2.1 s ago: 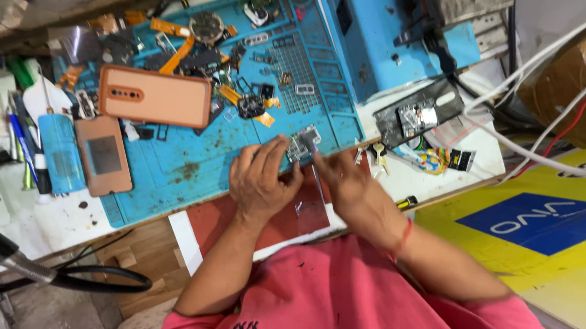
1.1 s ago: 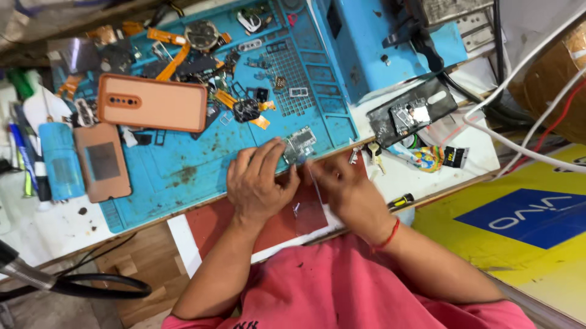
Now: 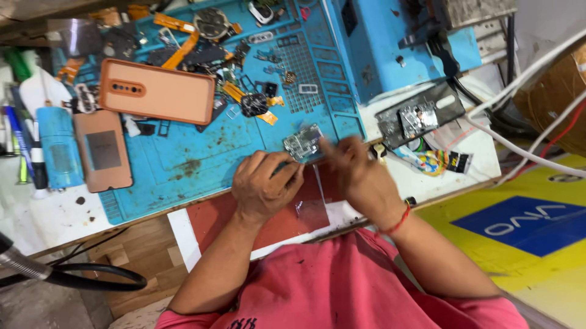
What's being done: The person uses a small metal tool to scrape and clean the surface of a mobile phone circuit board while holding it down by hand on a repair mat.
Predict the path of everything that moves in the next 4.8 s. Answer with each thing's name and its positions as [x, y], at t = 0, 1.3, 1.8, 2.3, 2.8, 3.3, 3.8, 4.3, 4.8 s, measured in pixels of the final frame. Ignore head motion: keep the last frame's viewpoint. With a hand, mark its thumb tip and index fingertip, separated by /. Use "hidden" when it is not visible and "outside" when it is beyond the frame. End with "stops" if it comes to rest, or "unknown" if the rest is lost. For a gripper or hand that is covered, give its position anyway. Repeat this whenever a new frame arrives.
small purple-handled cleaning tool: [319, 139] [303, 165] [303, 160] [306, 152] [324, 149] [318, 137] [326, 147] [326, 138] [319, 141]
left hand: [300, 166]/[294, 169] [299, 163]/[287, 135] [298, 163]/[285, 135] [299, 163]/[284, 136] [299, 162]/[284, 139] [299, 164]/[284, 138] [297, 164]/[285, 140] stops
right hand: [339, 167]/[322, 141] [334, 187]/[314, 160] [330, 184]/[312, 156] [335, 177]/[313, 152] [349, 179]/[328, 151] [338, 176]/[319, 148] [350, 183]/[325, 155] [348, 180]/[327, 150] [342, 178]/[321, 149]

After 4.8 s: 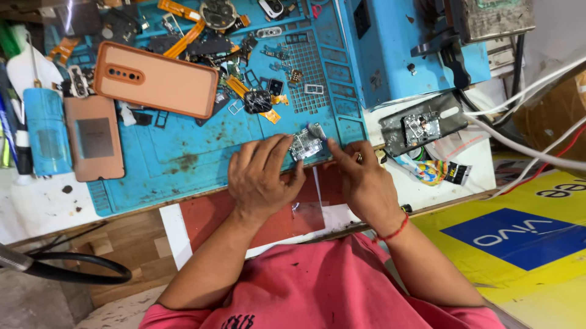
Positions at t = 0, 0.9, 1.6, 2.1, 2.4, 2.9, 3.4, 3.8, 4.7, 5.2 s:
small purple-handled cleaning tool: [323, 138] [327, 148] [328, 146] [334, 136] [325, 152] [314, 147] [307, 159] [321, 137] [316, 142] [330, 141]
left hand: [299, 159]/[291, 138] [343, 219]/[341, 222] [359, 296]/[365, 292] [300, 162]/[288, 135] [303, 166]/[292, 136] [304, 161]/[289, 130] [304, 166]/[289, 133] [303, 165]/[287, 132] [301, 162]/[287, 126] [303, 164]/[288, 133]
right hand: [344, 176]/[325, 146] [352, 185]/[333, 155] [345, 183]/[329, 153] [354, 178]/[336, 144] [346, 179]/[327, 148] [338, 175]/[323, 146] [336, 187]/[317, 155] [343, 179]/[322, 148] [336, 180]/[318, 145] [353, 180]/[328, 150]

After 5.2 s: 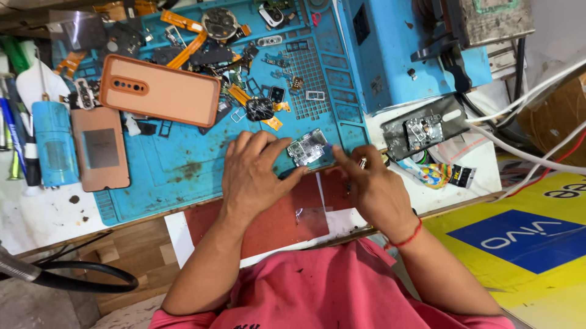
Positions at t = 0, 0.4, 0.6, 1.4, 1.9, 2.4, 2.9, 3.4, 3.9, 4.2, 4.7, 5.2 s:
small purple-handled cleaning tool: [331, 148] [317, 161] [320, 151] [317, 151] [314, 163] [308, 165] [312, 167] [320, 163] [325, 153] [327, 139] [340, 144] [325, 144]

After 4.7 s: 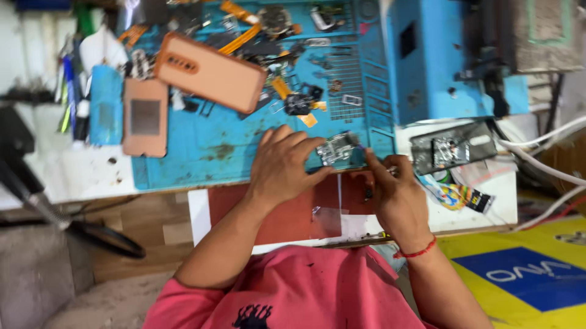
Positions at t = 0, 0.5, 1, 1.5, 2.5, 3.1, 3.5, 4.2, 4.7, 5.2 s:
small purple-handled cleaning tool: [362, 148] [347, 146] [350, 144] [346, 144] [345, 144] [344, 161] [344, 135] [347, 145] [340, 156] [339, 156]
small phone circuit board: [337, 149] [325, 151] [328, 144] [327, 145] [325, 147] [326, 145] [324, 145] [327, 140] [328, 141] [326, 145]
left hand: [331, 172]/[322, 142] [321, 176]/[311, 146] [325, 169]/[314, 139] [322, 169]/[312, 140] [322, 167]/[313, 141] [320, 168]/[310, 143] [318, 168]/[310, 144] [318, 161]/[312, 140] [318, 161]/[315, 137] [321, 165]/[315, 137]
right hand: [374, 190]/[358, 158] [365, 186]/[348, 159] [367, 184]/[348, 154] [357, 180]/[344, 153] [361, 187]/[350, 153] [369, 199]/[353, 164] [367, 181]/[349, 150] [356, 185]/[348, 152] [364, 183]/[348, 156] [363, 189]/[346, 156]

